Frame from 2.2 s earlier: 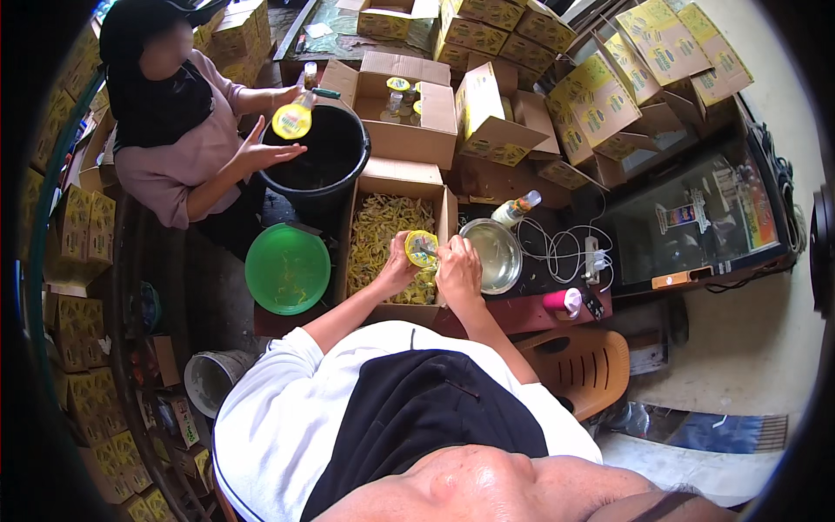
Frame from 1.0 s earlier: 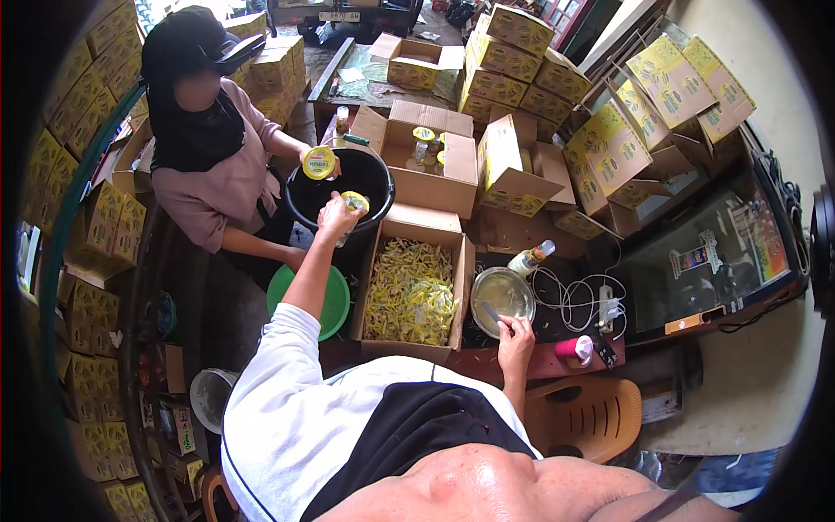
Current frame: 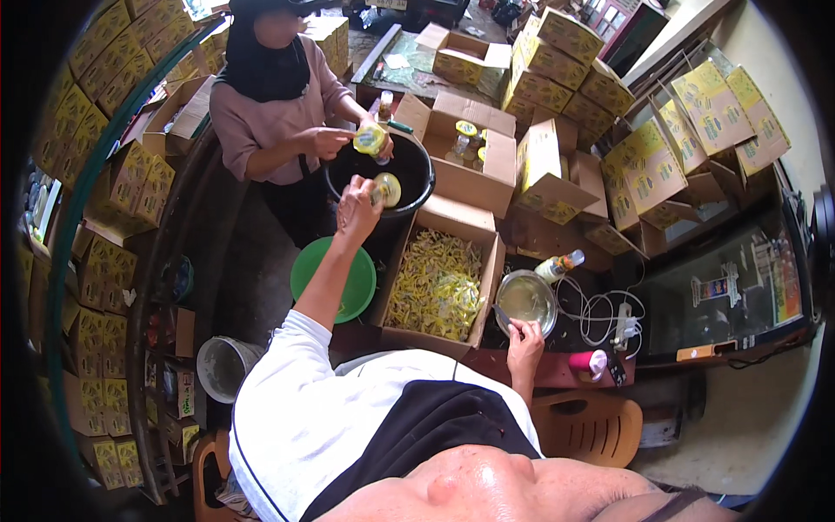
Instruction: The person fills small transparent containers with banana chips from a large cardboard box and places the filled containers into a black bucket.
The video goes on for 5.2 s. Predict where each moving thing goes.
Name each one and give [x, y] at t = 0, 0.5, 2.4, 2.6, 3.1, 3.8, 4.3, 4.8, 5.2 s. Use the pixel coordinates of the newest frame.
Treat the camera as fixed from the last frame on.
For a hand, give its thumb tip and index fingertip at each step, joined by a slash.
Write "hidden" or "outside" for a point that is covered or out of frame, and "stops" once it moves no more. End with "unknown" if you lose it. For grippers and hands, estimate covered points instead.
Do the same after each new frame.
clear plastic cup with yellow rim: [382, 192] [379, 187] [463, 301] [467, 302] [446, 282] [454, 301] [450, 318] [457, 307] [449, 296]
left hand: [382, 204]/[375, 192] [376, 207]/[367, 190] [469, 320]/[468, 298] [468, 317]/[463, 294] [448, 298]/[443, 272] [458, 322]/[459, 287] [451, 340]/[456, 311] [460, 324]/[460, 302] [452, 315]/[450, 280]
right hand: [512, 328]/[514, 322] [511, 330]/[512, 325] [475, 293]/[475, 291] [481, 288]/[477, 290] [539, 301]/[538, 294] [461, 293]/[469, 292] [457, 307]/[463, 306] [488, 295]/[485, 300] [521, 303]/[513, 302]

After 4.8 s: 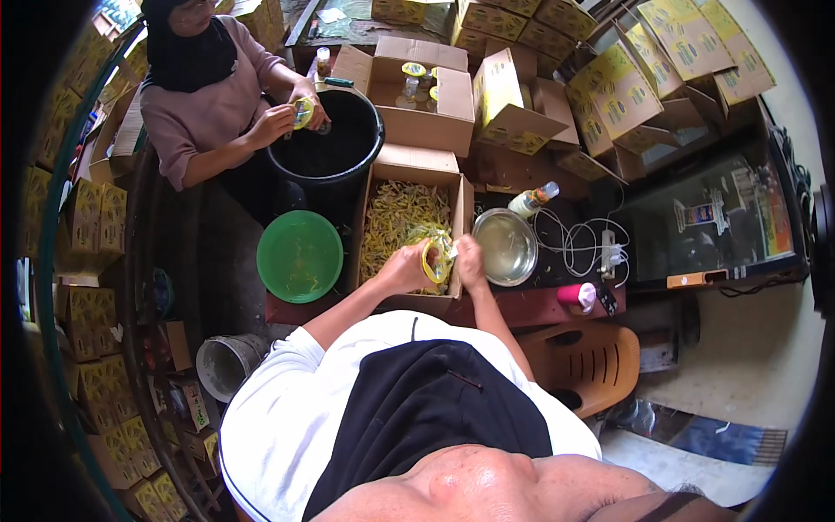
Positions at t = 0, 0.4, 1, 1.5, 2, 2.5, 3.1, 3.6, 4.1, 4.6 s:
clear plastic cup with yellow rim: [429, 262] [420, 252] [422, 267] [433, 265] [425, 255] [399, 248] [387, 248] [390, 248] [392, 248] [398, 237]
left hand: [436, 280]/[432, 257] [426, 272]/[418, 235] [426, 284]/[422, 251] [432, 281]/[428, 250] [428, 277]/[423, 245] [415, 270]/[399, 232] [403, 269]/[391, 231] [404, 266]/[394, 230] [410, 270]/[394, 228] [405, 255]/[396, 226]
right hand: [462, 242]/[459, 248] [497, 246]/[489, 246] [427, 256]/[434, 251] [439, 251]/[441, 253] [441, 244]/[444, 241] [462, 248]/[459, 225] [486, 268]/[488, 273] [484, 296]/[491, 295] [477, 294]/[479, 290] [488, 288]/[493, 284]

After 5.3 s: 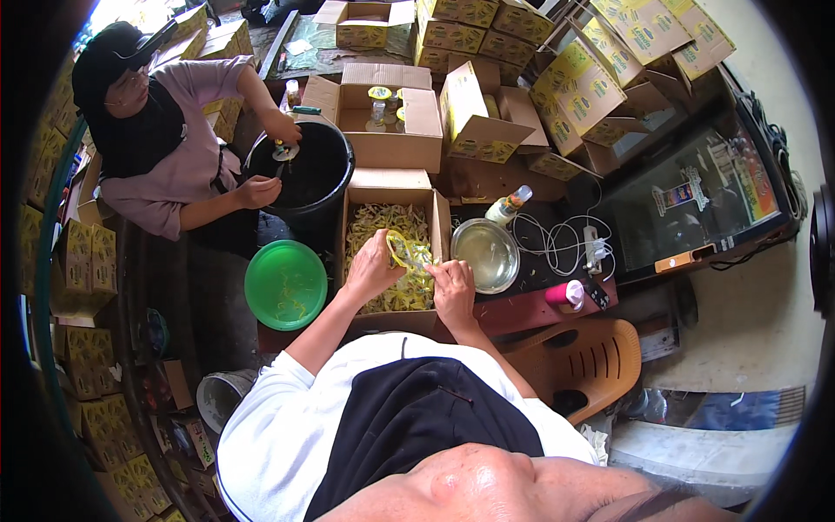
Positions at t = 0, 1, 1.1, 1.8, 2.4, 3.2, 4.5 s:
clear plastic cup with yellow rim: [395, 252] [404, 257] [405, 258] [402, 266] [397, 275] stops
left hand: [400, 267]/[388, 234] [409, 269]/[399, 247] [407, 272]/[399, 250] [415, 282]/[408, 257] [408, 285]/[405, 271] stops

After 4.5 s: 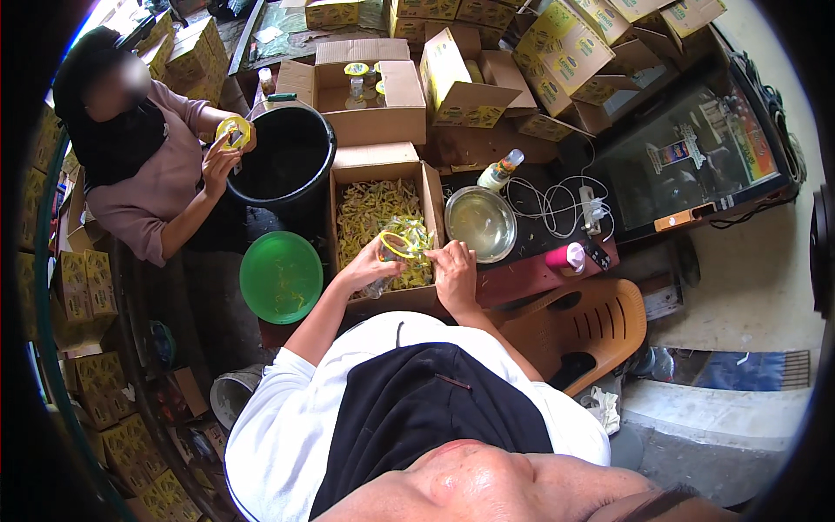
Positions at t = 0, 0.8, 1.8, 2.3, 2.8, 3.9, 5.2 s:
clear plastic cup with yellow rim: [389, 254] [398, 250] [374, 241] [372, 243] [370, 238] [391, 247] [392, 241]
small metal knife blade: [417, 253] [418, 244] [452, 235] [437, 233] [478, 224] [414, 230] [422, 244]
left hand: [403, 267]/[403, 246] [404, 270]/[402, 244] [387, 259]/[384, 232] [386, 258]/[374, 229] [380, 255]/[371, 228] [388, 242]/[386, 235] [387, 256]/[394, 245]
right hand: [436, 261]/[429, 255] [425, 260]/[427, 249] [450, 239]/[454, 231] [439, 248]/[441, 240] [476, 235]/[481, 228] [422, 244]/[423, 236] [425, 252]/[424, 244]

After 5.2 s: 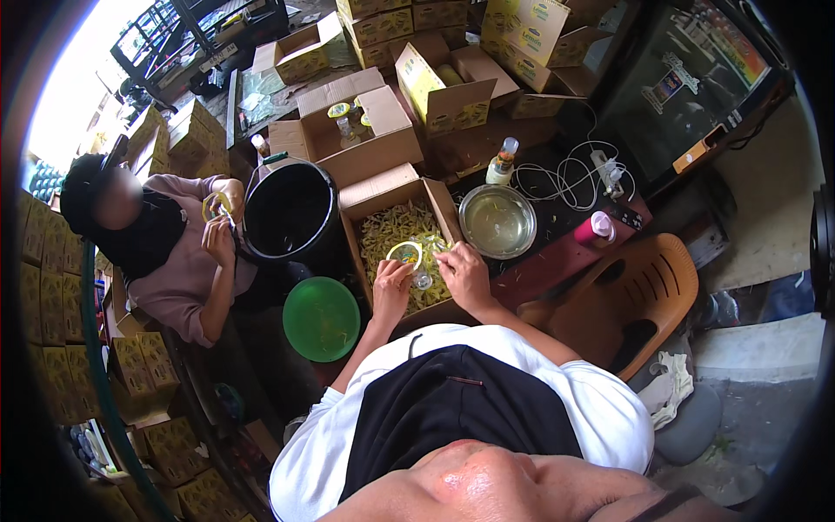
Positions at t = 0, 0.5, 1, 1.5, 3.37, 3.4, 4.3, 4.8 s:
clear plastic cup with yellow rim: [410, 262] [422, 269] [421, 268] [398, 239] [411, 245] [416, 246] [412, 258] [411, 259]
left hand: [409, 277]/[412, 266] [420, 282]/[422, 273] [400, 261]/[403, 260] [381, 238]/[394, 241] [397, 252]/[413, 253] [401, 252]/[418, 253] [408, 258]/[420, 258] [410, 258]/[421, 254]
right hand: [441, 264]/[439, 257] [435, 257]/[433, 251] [448, 259]/[448, 253] [458, 258]/[458, 251] [442, 259]/[436, 251] [443, 257]/[437, 249] [445, 259]/[443, 252] [453, 268]/[447, 262]

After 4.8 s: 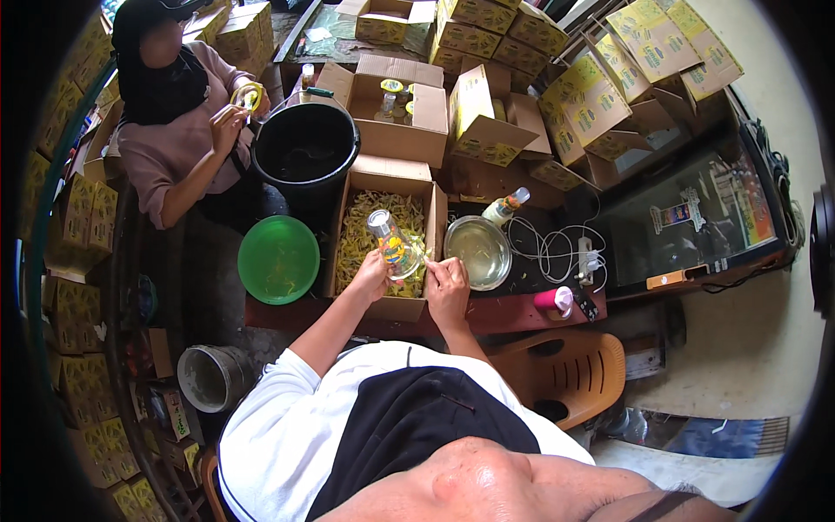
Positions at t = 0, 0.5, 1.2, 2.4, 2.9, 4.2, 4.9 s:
clear plastic cup with yellow rim: [393, 245] [403, 252] [414, 241] [419, 262] [399, 263] [422, 267] [392, 245]
small metal knife blade: [424, 257] [440, 238] [435, 232] [427, 238] [433, 234] stops
left hand: [393, 244]/[403, 246] [400, 242]/[409, 243] [399, 250]/[411, 243] [399, 252]/[407, 252] [386, 249]/[395, 251] [416, 249]/[424, 249] [405, 254]/[385, 234]
right hand: [429, 271]/[427, 262] [443, 254]/[443, 246] [438, 249]/[437, 238] [433, 253]/[432, 245] [441, 246]/[440, 238] [436, 245]/[439, 238] [446, 250]/[444, 243]

